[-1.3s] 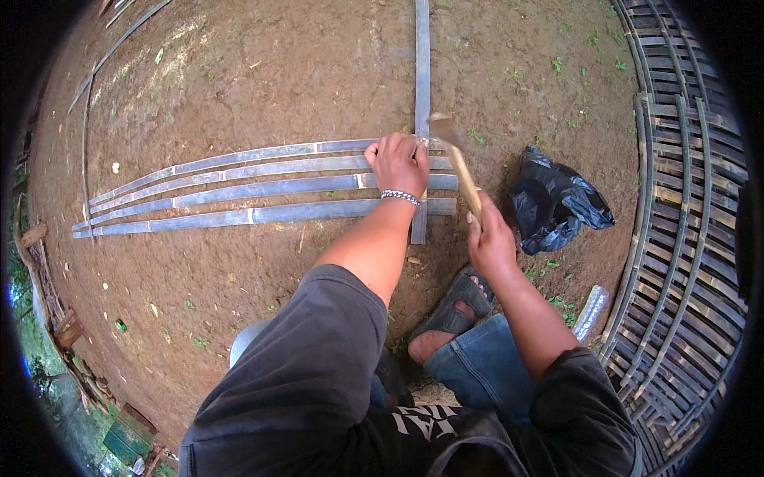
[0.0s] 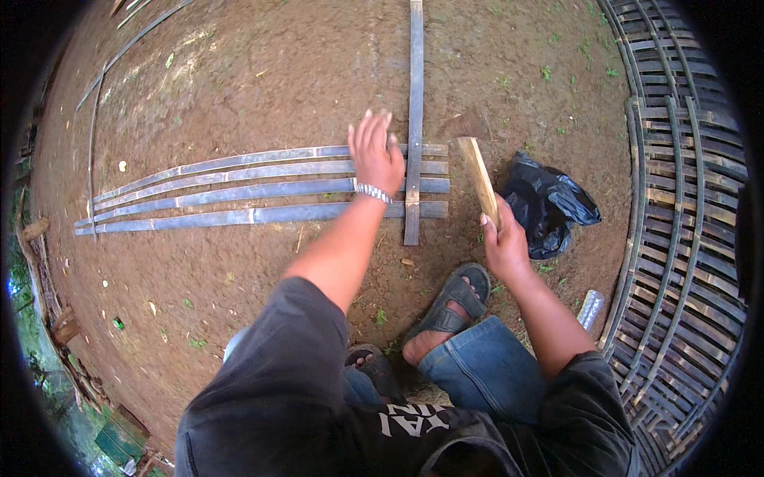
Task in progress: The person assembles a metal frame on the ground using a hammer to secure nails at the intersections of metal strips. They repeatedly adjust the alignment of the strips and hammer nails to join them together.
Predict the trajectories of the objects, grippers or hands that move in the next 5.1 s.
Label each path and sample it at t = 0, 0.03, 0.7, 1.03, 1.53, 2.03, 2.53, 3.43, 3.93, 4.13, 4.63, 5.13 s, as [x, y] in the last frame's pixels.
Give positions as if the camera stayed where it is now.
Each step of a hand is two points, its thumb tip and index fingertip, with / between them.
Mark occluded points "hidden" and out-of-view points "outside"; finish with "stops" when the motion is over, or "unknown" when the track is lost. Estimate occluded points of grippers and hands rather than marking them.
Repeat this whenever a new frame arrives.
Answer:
wooden-handled hatchet hammer: [476, 168] [476, 170] [453, 178] [454, 175] [467, 177] [454, 179] [471, 180] [475, 177] [482, 198] [512, 260] [543, 405] outside
left hand: [396, 135]/[393, 111] [396, 124]/[393, 100] [432, 86]/[437, 60] [434, 87]/[440, 61] [432, 86]/[438, 59] [433, 88]/[440, 61] [432, 86]/[439, 60] [429, 84]/[436, 57] [435, 88]/[439, 60] [409, 88]/[394, 56] [261, 462]/[251, 436] [290, 440]/[333, 411]
right hand: [484, 218]/[491, 193] [484, 221]/[491, 196] [468, 225]/[472, 197] [470, 219]/[473, 186] [473, 222]/[478, 188] [469, 224]/[472, 192] [471, 219]/[471, 188] [468, 218]/[470, 189] [490, 248]/[493, 219] [527, 305]/[529, 275] [529, 437]/[542, 424] outside

